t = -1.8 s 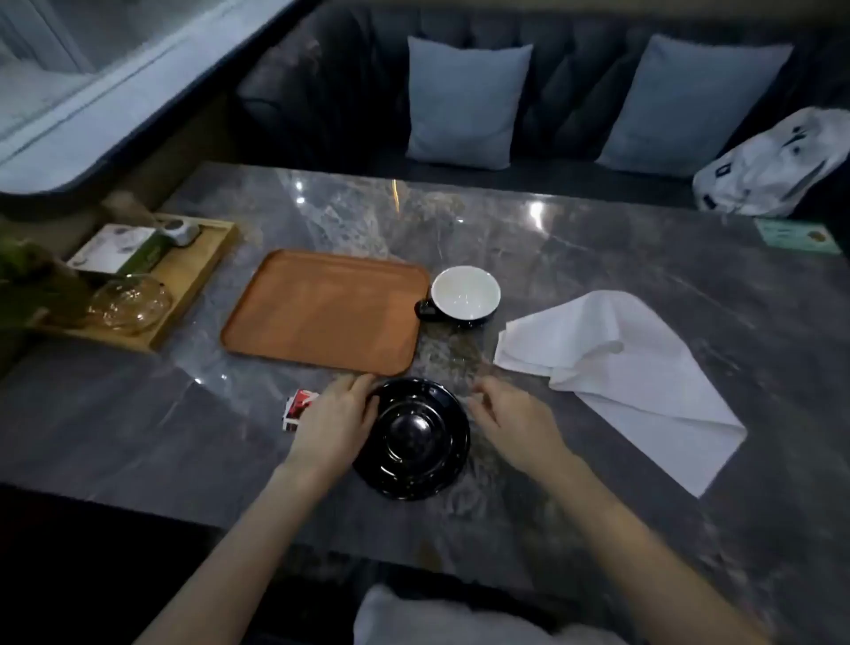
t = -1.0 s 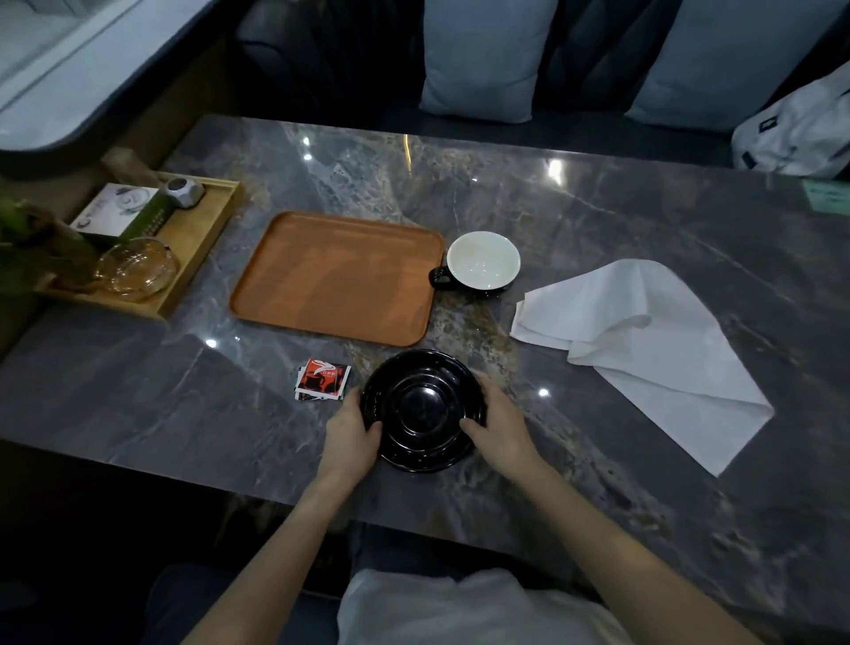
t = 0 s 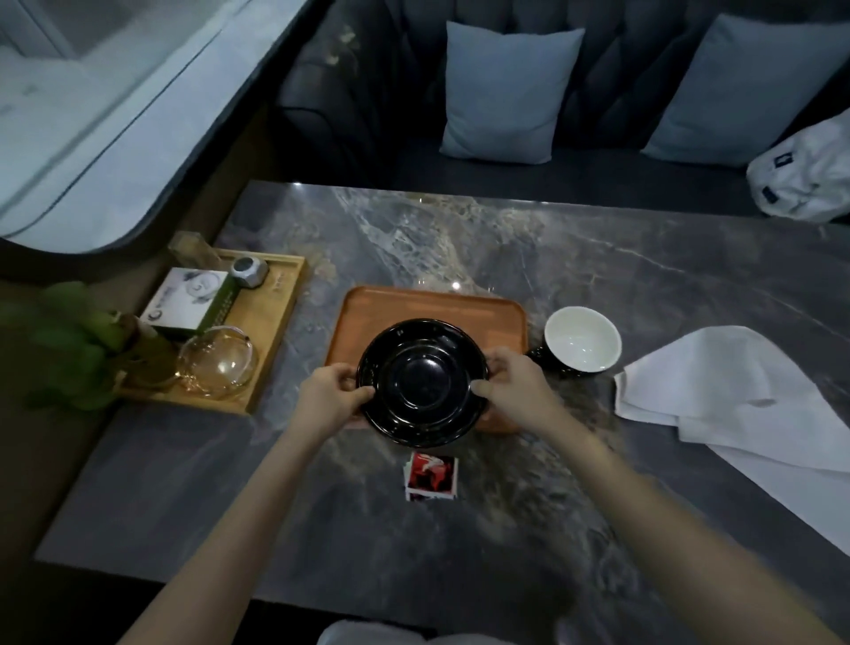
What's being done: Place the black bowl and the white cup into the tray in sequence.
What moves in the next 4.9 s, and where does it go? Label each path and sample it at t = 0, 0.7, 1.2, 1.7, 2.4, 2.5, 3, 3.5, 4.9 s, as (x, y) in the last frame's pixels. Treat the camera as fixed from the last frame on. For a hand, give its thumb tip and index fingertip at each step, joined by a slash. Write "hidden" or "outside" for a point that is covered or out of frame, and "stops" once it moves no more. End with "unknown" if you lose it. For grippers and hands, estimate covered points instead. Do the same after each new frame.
glossy black shallow bowl (saucer): (422, 382) (383, 346) stops
cup, white inside and black outside: (579, 343) (579, 343) (579, 343) (579, 343) (579, 343) (579, 343) (579, 342) (571, 326) (381, 327)
left hand: (372, 393)/(363, 381) (342, 341)/(335, 339) (343, 343)/(336, 341) (342, 338)/(326, 334) (511, 346)/(508, 329) (531, 353)/(521, 334) (543, 357)/(539, 354) (536, 347)/(525, 358) (342, 341)/(339, 334)
right hand: (472, 386)/(472, 363) (423, 356)/(429, 334) (421, 357)/(430, 338) (423, 344)/(432, 338) (607, 329)/(599, 323) (629, 326)/(630, 312) (617, 342)/(603, 333) (614, 323)/(594, 319) (413, 323)/(403, 317)

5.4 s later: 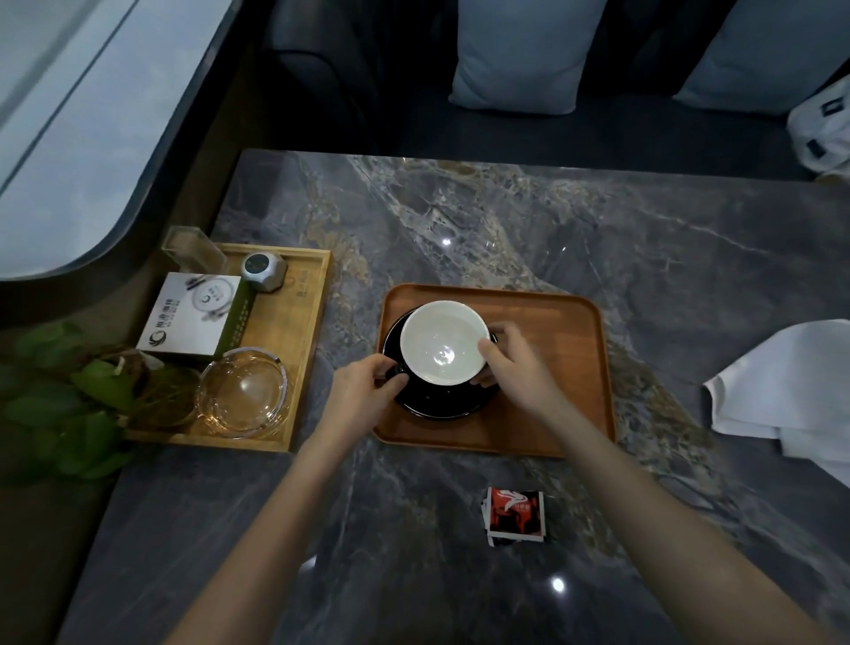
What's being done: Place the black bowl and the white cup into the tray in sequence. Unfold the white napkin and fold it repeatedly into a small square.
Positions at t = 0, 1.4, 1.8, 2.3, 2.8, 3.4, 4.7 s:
cup, white inside and black outside: (445, 344) (425, 347) stops
white cloth napkin: (796, 391) (796, 391) (812, 409) (824, 416) (825, 436) (771, 402) (696, 386)
left hand: (405, 370)/(396, 358) (822, 434)/(804, 384) (753, 423)/(745, 388) (768, 418)/(747, 430) outside (744, 259)/(727, 282) (724, 298)/(677, 272)
right hand: (482, 340)/(480, 333) outside (819, 433)/(835, 409) outside outside outside (820, 281)/(821, 256)

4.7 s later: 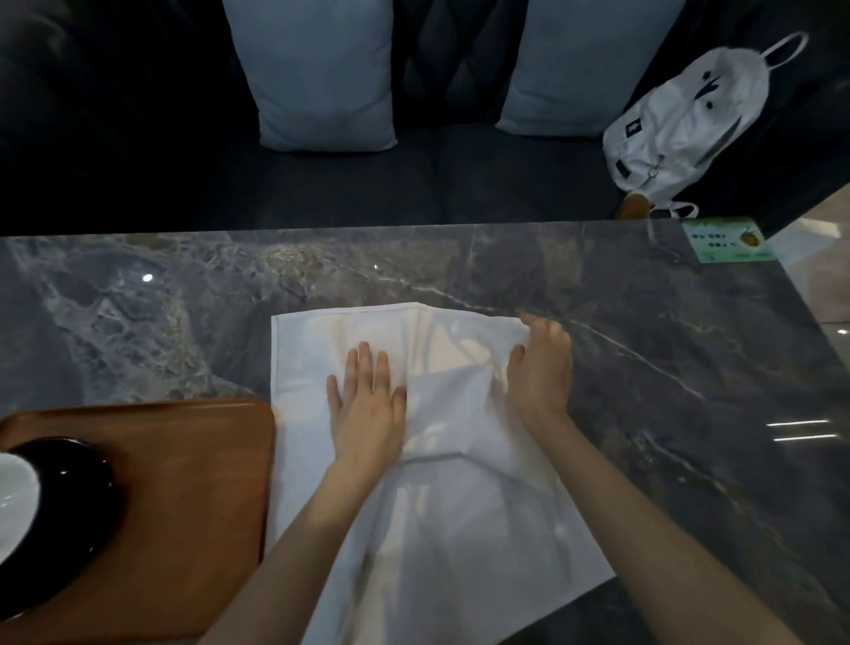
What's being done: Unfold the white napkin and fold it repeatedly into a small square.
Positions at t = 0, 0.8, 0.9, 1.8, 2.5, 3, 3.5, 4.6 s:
white cloth napkin: (432, 472) (455, 469) (455, 466) (452, 481) (460, 487) (458, 489) (458, 489) (464, 537)
left hand: (397, 386)/(379, 348) (403, 403)/(382, 354) (403, 403)/(380, 353) (394, 452)/(371, 400) (426, 574)/(408, 511) (412, 441)/(400, 447) (419, 335)/(409, 301) (372, 406)/(382, 403)
right hand: (525, 344)/(529, 314) (548, 301)/(540, 284) (539, 308)/(548, 275) (506, 434)/(532, 398) (485, 545)/(498, 484) (518, 440)/(509, 433) (515, 333)/(504, 300) (558, 392)/(556, 385)

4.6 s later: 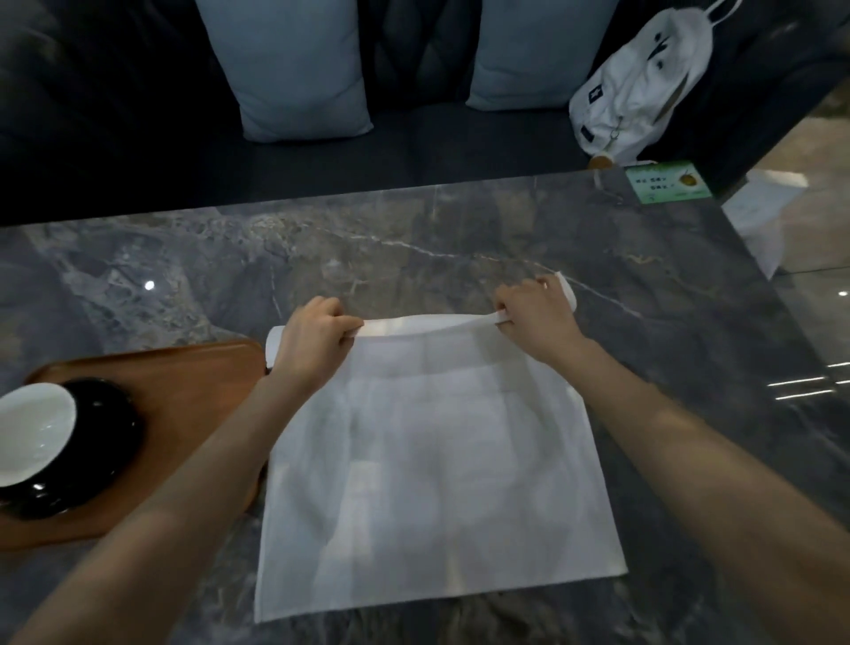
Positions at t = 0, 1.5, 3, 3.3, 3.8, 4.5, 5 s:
white cloth napkin: (436, 446) (433, 483) (435, 498) stops
left hand: (345, 332)/(354, 331) (310, 605)/(326, 568) (344, 617)/(346, 582) (401, 596)/(389, 519) (372, 519)/(374, 501) (340, 467)/(317, 422) (383, 533)/(368, 476)
right hand: (505, 312)/(504, 307) (591, 586)/(569, 557) (527, 555)/(521, 540) (448, 566)/(457, 498) (457, 492)/(455, 459) (516, 440)/(546, 395) (480, 513)/(496, 457)

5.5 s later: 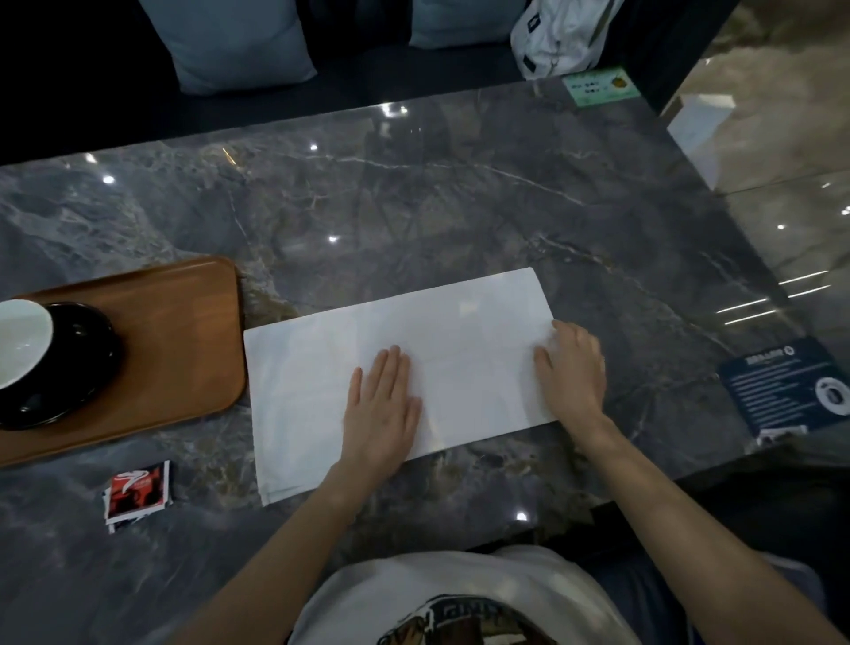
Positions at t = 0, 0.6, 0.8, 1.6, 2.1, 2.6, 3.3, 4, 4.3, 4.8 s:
white cloth napkin: (409, 376) (413, 380) (413, 377) (363, 388) (334, 393) (324, 394) (330, 393) (333, 390) stops
left hand: (412, 394)/(398, 361) (427, 399)/(409, 353) (427, 399)/(409, 353) (410, 354)/(395, 313) (276, 406)/(287, 357) (263, 462)/(259, 460) (253, 466)/(252, 468) (317, 429)/(297, 408) (318, 429)/(295, 406) (322, 428)/(295, 399)
right hand: (543, 345)/(555, 325) (528, 334)/(542, 336) (527, 323)/(531, 331) (373, 316)/(370, 288) (285, 284)/(273, 269) (246, 322)/(251, 324) (252, 325)/(257, 324) (326, 374)/(332, 331) (381, 342)/(394, 297) (400, 442)/(400, 407)

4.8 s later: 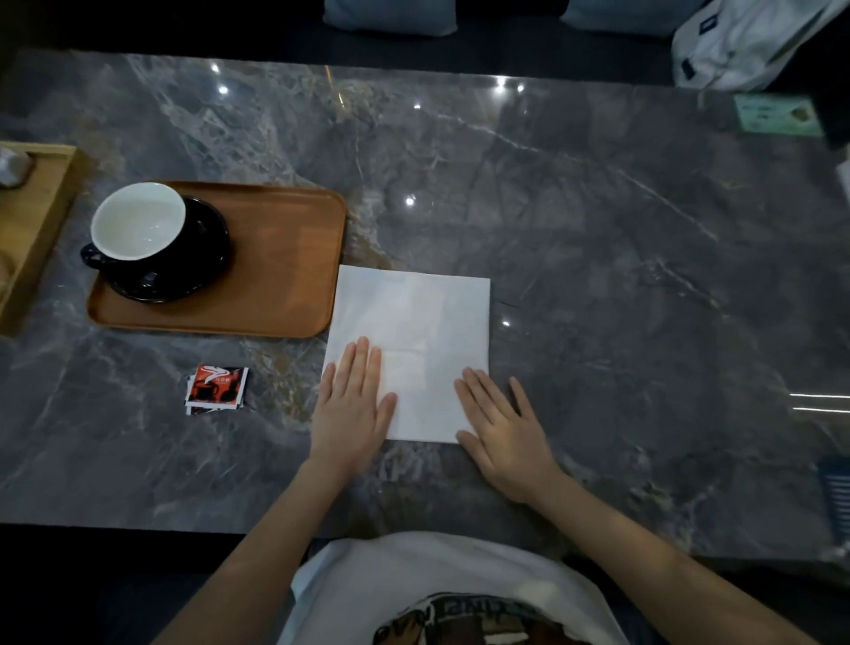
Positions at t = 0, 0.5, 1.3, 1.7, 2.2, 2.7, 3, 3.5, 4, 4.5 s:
white cloth napkin: (412, 351) (412, 351) (407, 357) (405, 360) (402, 378) (403, 397) stops
left hand: (391, 386)/(369, 349) (393, 336)/(389, 322) (373, 300)/(383, 262) (370, 289)/(371, 287) (344, 339)/(357, 333) (327, 426)/(345, 404) (322, 430)/(340, 411) (324, 426)/(342, 402) (321, 428)/(342, 403) (378, 409)/(373, 383)
right hand: (460, 423)/(463, 389) (480, 324)/(474, 313) (469, 305)/(466, 274) (477, 293)/(467, 294) (487, 354)/(473, 341) (484, 432)/(462, 412) (489, 430)/(467, 407) (486, 424)/(466, 400) (488, 408)/(471, 392) (444, 394)/(437, 367)

